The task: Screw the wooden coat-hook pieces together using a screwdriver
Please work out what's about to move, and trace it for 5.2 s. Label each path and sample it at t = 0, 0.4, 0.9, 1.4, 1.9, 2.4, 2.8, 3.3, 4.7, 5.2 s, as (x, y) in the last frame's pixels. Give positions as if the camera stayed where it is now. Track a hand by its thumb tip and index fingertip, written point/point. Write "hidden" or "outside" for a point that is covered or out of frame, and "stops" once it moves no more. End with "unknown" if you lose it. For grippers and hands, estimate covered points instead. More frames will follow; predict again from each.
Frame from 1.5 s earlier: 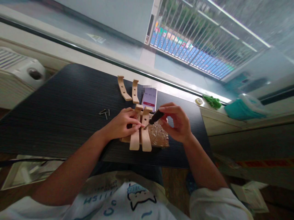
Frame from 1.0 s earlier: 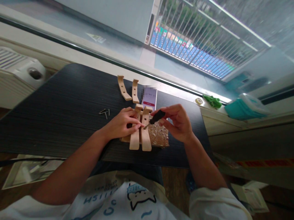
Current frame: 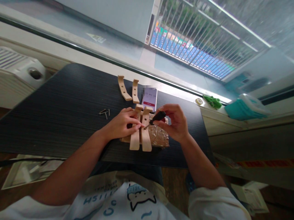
right hand: (153, 123)/(158, 110) (152, 122)/(158, 110) (160, 120)/(159, 111) (158, 122)/(160, 112) (156, 121)/(161, 111) (154, 120)/(162, 109) (154, 121)/(159, 111) (158, 121)/(158, 111) (152, 119)/(159, 108) (151, 117)/(160, 108)

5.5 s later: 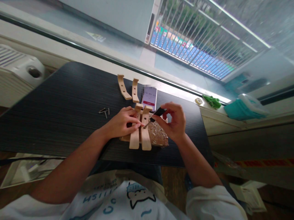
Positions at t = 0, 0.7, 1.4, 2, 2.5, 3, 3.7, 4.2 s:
right hand: (152, 117)/(160, 108) (159, 119)/(160, 111) (156, 118)/(160, 109) (153, 118)/(160, 109) (153, 116)/(160, 108) (152, 117)/(158, 109) (158, 119)/(159, 111) (156, 119)/(156, 111)

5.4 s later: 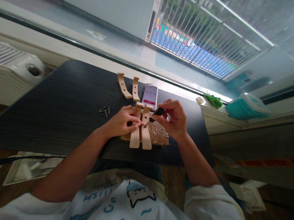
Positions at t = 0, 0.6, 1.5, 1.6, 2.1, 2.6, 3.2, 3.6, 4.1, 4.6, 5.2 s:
left hand: (141, 123)/(144, 125) (141, 123)/(144, 125) (141, 123)/(144, 125) (141, 124)/(144, 125) (141, 123)/(144, 126) (141, 123)/(144, 125) (141, 124)/(144, 125) (140, 123)/(144, 125) (142, 90)/(144, 91) (143, 94)/(145, 96) (137, 101)/(139, 105)
right hand: (151, 118)/(158, 108) (151, 117)/(158, 108) (158, 120)/(155, 109) (157, 119)/(155, 109) (153, 119)/(157, 107) (150, 119)/(158, 108) (150, 119)/(160, 108) (150, 119)/(156, 109) (156, 120)/(156, 111) (157, 121)/(158, 112) (159, 120)/(158, 110)

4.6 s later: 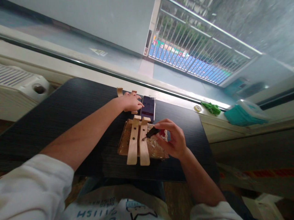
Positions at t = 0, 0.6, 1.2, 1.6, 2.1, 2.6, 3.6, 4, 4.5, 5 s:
left hand: (141, 106)/(143, 107) (134, 117)/(136, 120) (137, 136)/(144, 136) stops
right hand: (154, 135)/(153, 128) (156, 134)/(153, 126) (155, 134)/(151, 125) (154, 133)/(150, 124) (152, 134)/(149, 124) (150, 134)/(151, 124) (149, 133)/(153, 124) (155, 134)/(152, 126) stops

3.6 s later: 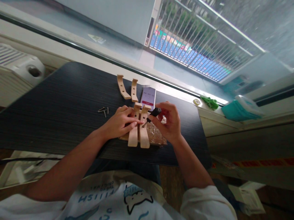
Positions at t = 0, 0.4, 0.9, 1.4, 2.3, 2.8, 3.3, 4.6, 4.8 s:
right hand: (149, 117)/(154, 107) (156, 118)/(153, 109) (155, 118)/(154, 108) (154, 118)/(153, 108) (148, 116)/(153, 109) (148, 115)/(154, 108) (154, 116)/(155, 108) stops

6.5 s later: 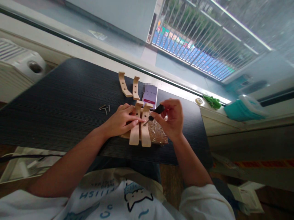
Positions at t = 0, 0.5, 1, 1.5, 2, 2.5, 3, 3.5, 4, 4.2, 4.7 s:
right hand: (150, 113)/(160, 105) (153, 114)/(157, 107) (159, 117)/(156, 108) (156, 119)/(155, 108) (154, 118)/(155, 108) (150, 117)/(155, 108) (150, 115)/(157, 108) (151, 116)/(156, 107) (156, 116)/(153, 107) (155, 118)/(152, 108) (154, 117)/(152, 106)

